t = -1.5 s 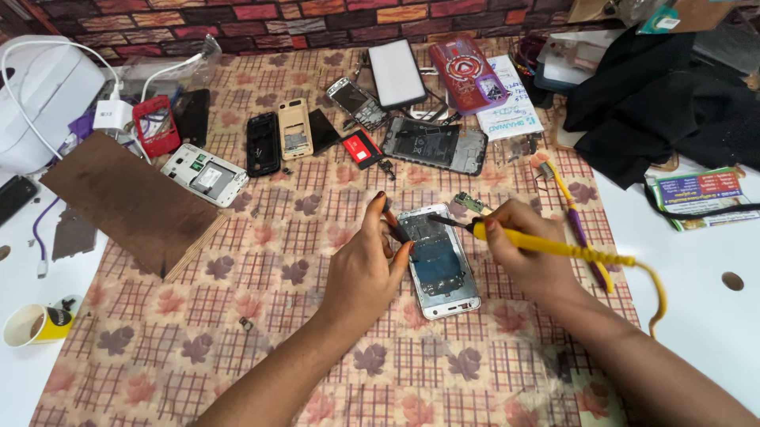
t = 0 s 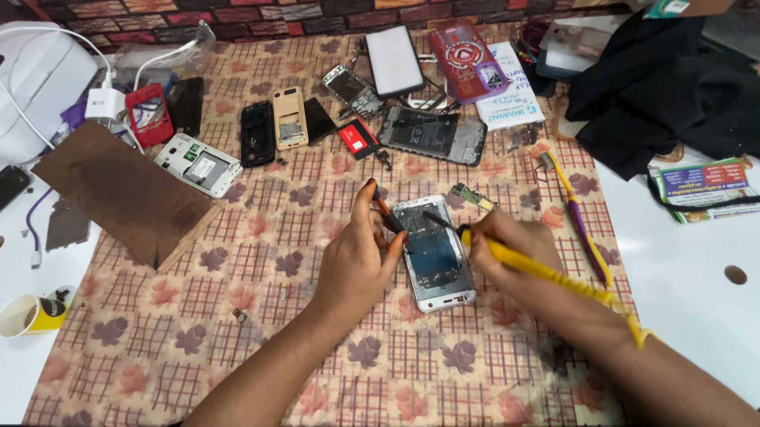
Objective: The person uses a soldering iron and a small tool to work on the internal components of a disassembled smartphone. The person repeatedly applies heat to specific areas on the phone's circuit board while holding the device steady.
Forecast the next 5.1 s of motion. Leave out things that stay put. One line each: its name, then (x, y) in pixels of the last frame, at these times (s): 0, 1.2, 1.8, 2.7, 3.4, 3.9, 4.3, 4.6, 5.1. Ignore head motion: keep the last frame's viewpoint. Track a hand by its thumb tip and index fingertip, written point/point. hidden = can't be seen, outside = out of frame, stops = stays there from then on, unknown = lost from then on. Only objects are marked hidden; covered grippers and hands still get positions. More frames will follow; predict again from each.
yellow soldering iron: (520, 262) (509, 279) (522, 246) (472, 309) (506, 269) (530, 223) (526, 230) (522, 237) (520, 238)
small black and copper screwdriver: (388, 216) (390, 217) (390, 219) (391, 218) (391, 216) (378, 213) stops
left hand: (402, 238)/(367, 184) (403, 238)/(366, 185) (404, 240)/(369, 186) (405, 238)/(370, 187) (403, 237)/(370, 185) (394, 234)/(355, 183) (391, 234)/(351, 188) stops
right hand: (472, 241)/(478, 243) (467, 252)/(472, 245) (478, 227)/(483, 229) (448, 283)/(455, 278) (465, 247)/(469, 240) (491, 206)/(488, 217) (485, 214)/(483, 222) (479, 220)/(483, 225) (477, 223)/(478, 226)

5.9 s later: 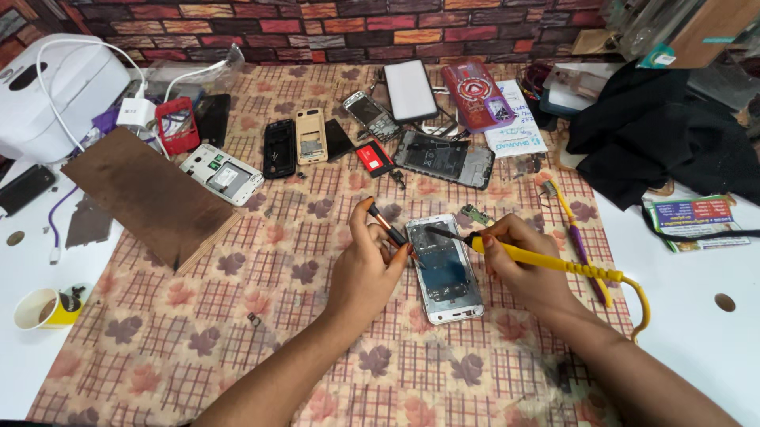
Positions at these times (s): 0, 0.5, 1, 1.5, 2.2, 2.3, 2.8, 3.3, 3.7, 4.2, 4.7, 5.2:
yellow soldering iron: (527, 256) (525, 259) (524, 256) (523, 263) (517, 270) (519, 270) (516, 272) (516, 270) (507, 282) (512, 271) (509, 273) (504, 276)
right hand: (486, 240)/(487, 245) (482, 242)/(484, 245) (483, 241)/(485, 244) (482, 244)/(483, 243) (479, 252)/(482, 250) (480, 250)/(483, 247) (474, 255)/(477, 251) (472, 254)/(475, 246) (466, 265)/(469, 255) (470, 255)/(473, 246) (468, 257)/(470, 248) (469, 265)/(469, 257)

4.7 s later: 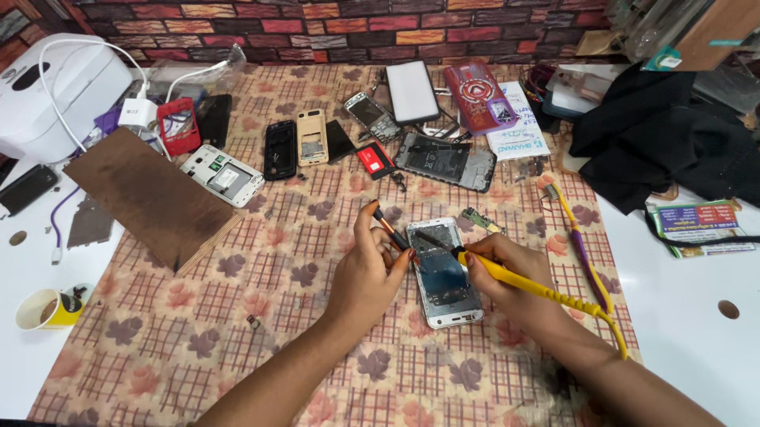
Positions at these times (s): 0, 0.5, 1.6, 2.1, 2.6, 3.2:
yellow soldering iron: (509, 278) (505, 281) (507, 269) (507, 275) (489, 309) (502, 282)
right hand: (468, 261)/(471, 252) (469, 269)/(470, 261) (467, 255)/(468, 249) (467, 260)/(469, 253) (455, 272)/(463, 274) (466, 268)/(466, 259)

